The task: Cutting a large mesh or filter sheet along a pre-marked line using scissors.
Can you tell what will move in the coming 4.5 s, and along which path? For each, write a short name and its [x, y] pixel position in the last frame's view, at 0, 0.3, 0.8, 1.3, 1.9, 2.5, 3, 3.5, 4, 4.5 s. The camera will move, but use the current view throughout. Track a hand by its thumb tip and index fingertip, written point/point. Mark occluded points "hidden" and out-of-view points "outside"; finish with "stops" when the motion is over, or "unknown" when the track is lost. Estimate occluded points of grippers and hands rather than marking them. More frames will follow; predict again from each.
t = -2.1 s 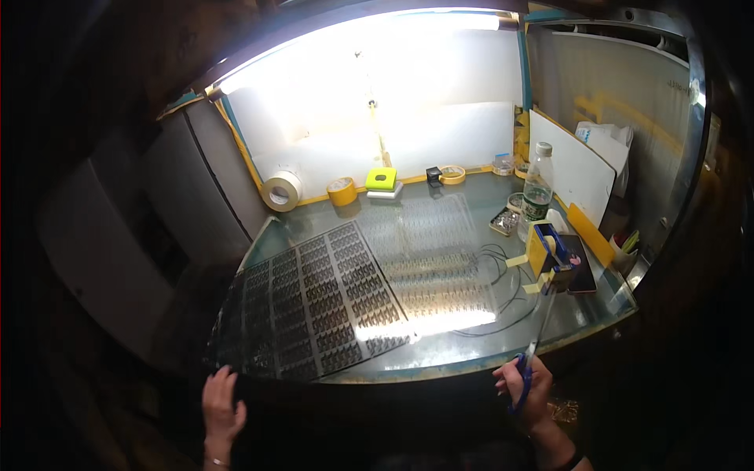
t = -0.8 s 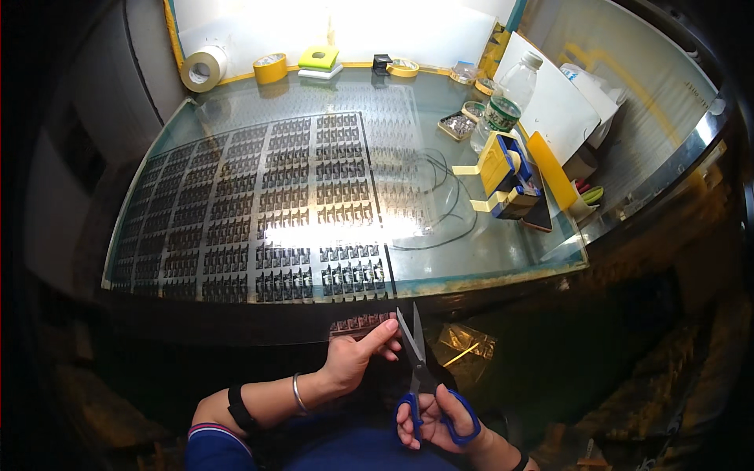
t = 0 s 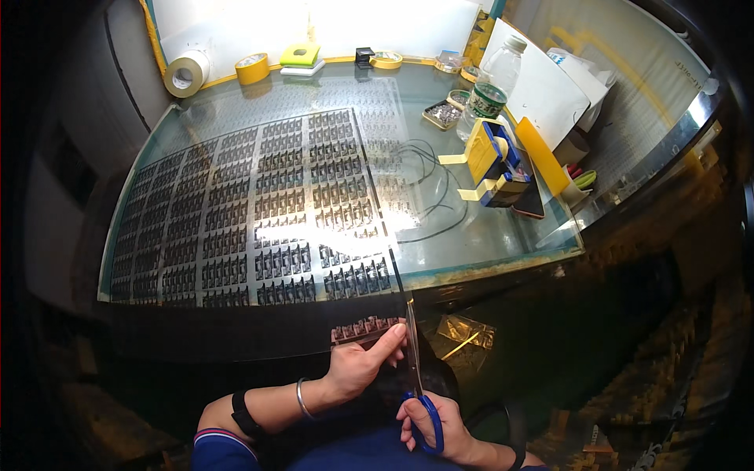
blue-handled scissors: [417, 383] [416, 384] [418, 383] [419, 381] [422, 375] [424, 372] [432, 376] [426, 385] [417, 383] [413, 390]
large transparent sheet with black grid pattern: [253, 224] [248, 227] [244, 234] [246, 249] [255, 262] [257, 271] [237, 242] stops
left hand: [399, 330]/[407, 329] [393, 333]/[402, 333] [392, 350]/[400, 354] [397, 369]/[403, 380] [399, 390]/[408, 398] [401, 402]/[413, 399] [381, 357]/[388, 362] [360, 332]/[364, 340] [372, 337]/[373, 343] [379, 340]/[376, 351]
right hand: [408, 402]/[400, 416] [405, 404]/[402, 415] [402, 402]/[406, 413] [404, 399]/[409, 411] [409, 389]/[406, 403] [409, 384]/[407, 400] [415, 393]/[420, 404] [423, 406]/[424, 412] [408, 404]/[413, 416] [396, 401]/[411, 411]

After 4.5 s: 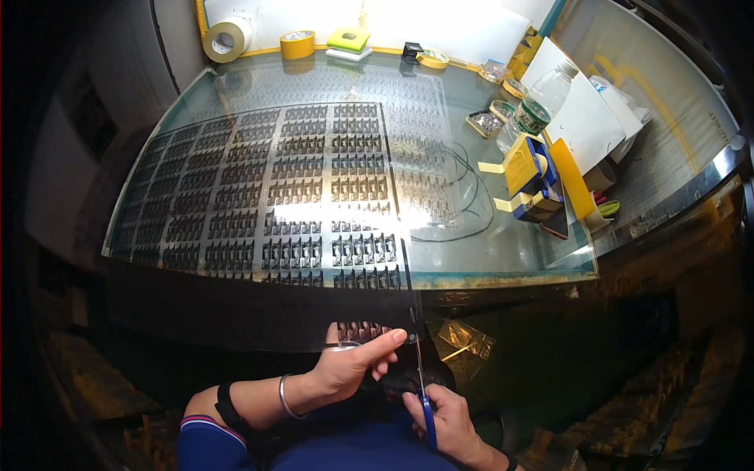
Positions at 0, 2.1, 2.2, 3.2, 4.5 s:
blue-handled scissors: [423, 389] [434, 373] [434, 373] [436, 378] [428, 337]
large transparent sheet with black grid pattern: [264, 217] [278, 250] [278, 250] [274, 243] [328, 201]
left hand: [401, 335]/[396, 346] [421, 392]/[415, 401] [421, 392]/[415, 402] [410, 384]/[405, 397] [380, 219]/[372, 163]
right hand: [405, 398]/[417, 410] [417, 391]/[425, 388] [418, 390]/[425, 387] [423, 389]/[424, 394] [387, 354]/[396, 347]

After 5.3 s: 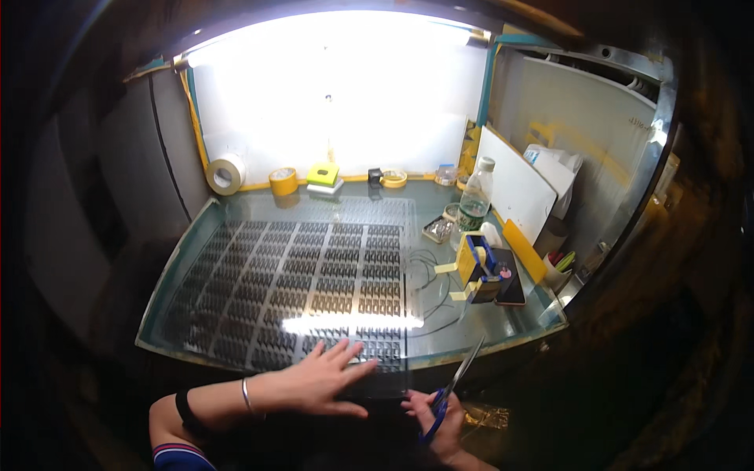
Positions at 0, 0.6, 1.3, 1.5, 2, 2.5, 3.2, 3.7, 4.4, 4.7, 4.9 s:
blue-handled scissors: [448, 391] [449, 396] [426, 432] [425, 428] [420, 437] [422, 437] [423, 435] [423, 434] [425, 427] stops
large transparent sheet with black grid pattern: [289, 304] [294, 298] [291, 309] [293, 309] [297, 311] [296, 318] [293, 328] [294, 335] [295, 345] stops
left hand: [364, 401]/[375, 353] [378, 402]/[386, 412] [398, 391]/[404, 390] [397, 391]/[404, 390] [405, 397]/[411, 395] [405, 405]/[411, 406] [406, 424]/[412, 427] [408, 439]/[415, 435] [405, 456]/[415, 451] stops
right hand: [415, 400]/[422, 401] [432, 409]/[425, 407] [444, 437]/[404, 465] [444, 431]/[405, 463] [411, 448]/[405, 462] [409, 449]/[409, 460] [410, 449]/[413, 461] [412, 445]/[413, 458] [413, 436]/[411, 452] stops

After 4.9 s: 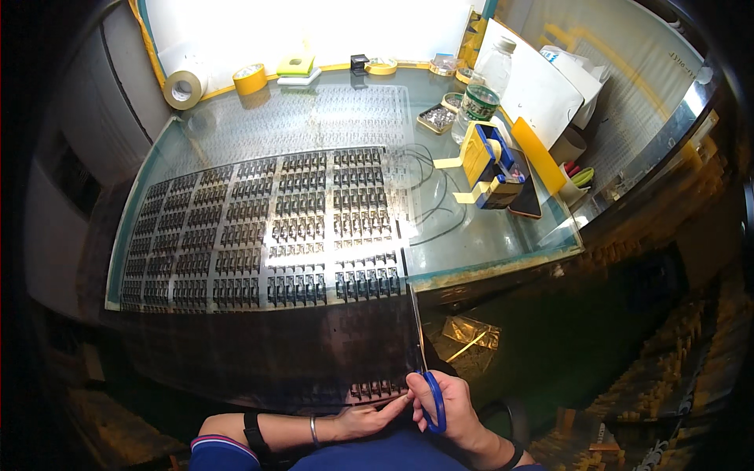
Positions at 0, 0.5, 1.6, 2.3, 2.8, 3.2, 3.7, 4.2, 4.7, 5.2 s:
blue-handled scissors: [424, 365] [420, 382] [414, 387] [417, 383] [419, 377] [423, 374] [423, 356] [424, 350] [422, 375] [444, 340]
large transparent sheet with black grid pattern: [264, 272] [232, 236] hidden [242, 251] [246, 257] [253, 267] [260, 273] [261, 274] [251, 260] [244, 239]
left hand: [396, 403]/[411, 394] [369, 346]/[374, 345] unknown
right hand: [410, 378]/[410, 399] [411, 404]/[421, 409] [402, 401]/[412, 410] [403, 395]/[413, 403] [404, 392]/[418, 401] [411, 389]/[419, 389] [410, 379]/[418, 375] [408, 380]/[417, 369] [407, 390]/[420, 396] [410, 357]/[411, 356]

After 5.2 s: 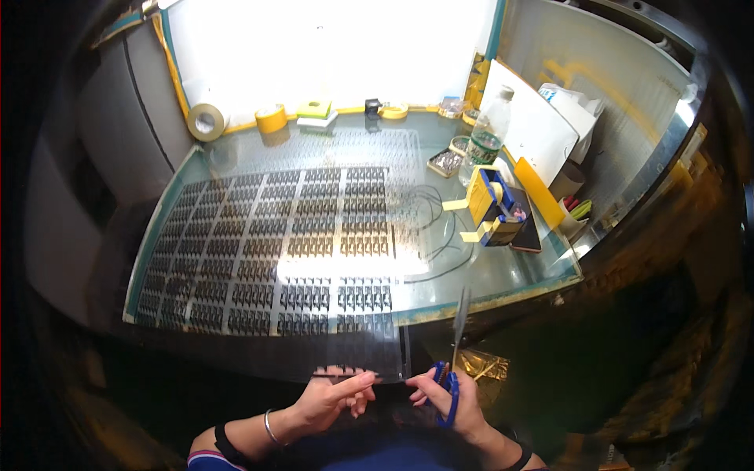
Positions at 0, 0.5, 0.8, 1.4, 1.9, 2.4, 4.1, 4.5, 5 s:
blue-handled scissors: [452, 365] [405, 354] [421, 351] [450, 351] [431, 388] [424, 393] [426, 398] [428, 394] [429, 392]
large transparent sheet with black grid pattern: [275, 267] [268, 264] [201, 251] [225, 246] [261, 259] [266, 259] [275, 282] [279, 287] [284, 294]
left hand: [364, 375]/[374, 382] [219, 346]/[211, 338] [119, 303]/[111, 288] [294, 360]/[286, 294] [381, 402]/[381, 393] [391, 348]/[397, 347] [407, 390]/[413, 395] [410, 399]/[415, 406] [410, 414]/[422, 412]
right hand: [420, 380]/[421, 380] [378, 383]/[390, 378] [389, 380]/[399, 376] [419, 372]/[426, 370] [443, 403]/[410, 422] [447, 396]/[407, 434] [412, 413]/[416, 425] [414, 410]/[416, 422] [417, 405]/[415, 420]

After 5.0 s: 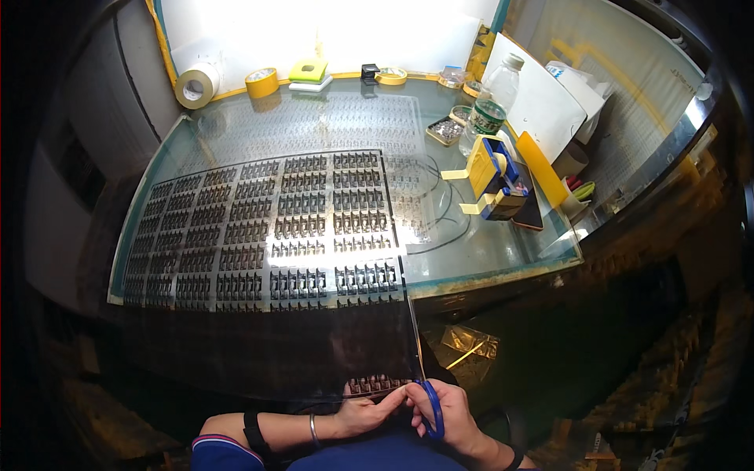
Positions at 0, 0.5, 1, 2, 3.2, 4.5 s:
blue-handled scissors: [423, 373] [425, 368] [430, 376] [421, 379] [418, 389] [424, 380]
large transparent sheet with black grid pattern: [269, 268] [272, 276] [247, 241] [246, 247] [251, 256] [260, 272]
left hand: [402, 395]/[414, 394] [401, 405]/[415, 396] [384, 352]/[387, 353] [376, 342]/[375, 349] [394, 357]/[390, 368] [407, 389]/[407, 400]
right hand: [410, 388]/[408, 403] [414, 380]/[409, 399] [414, 394]/[420, 404] [430, 400]/[430, 416] [405, 402]/[417, 414] [412, 395]/[420, 399]

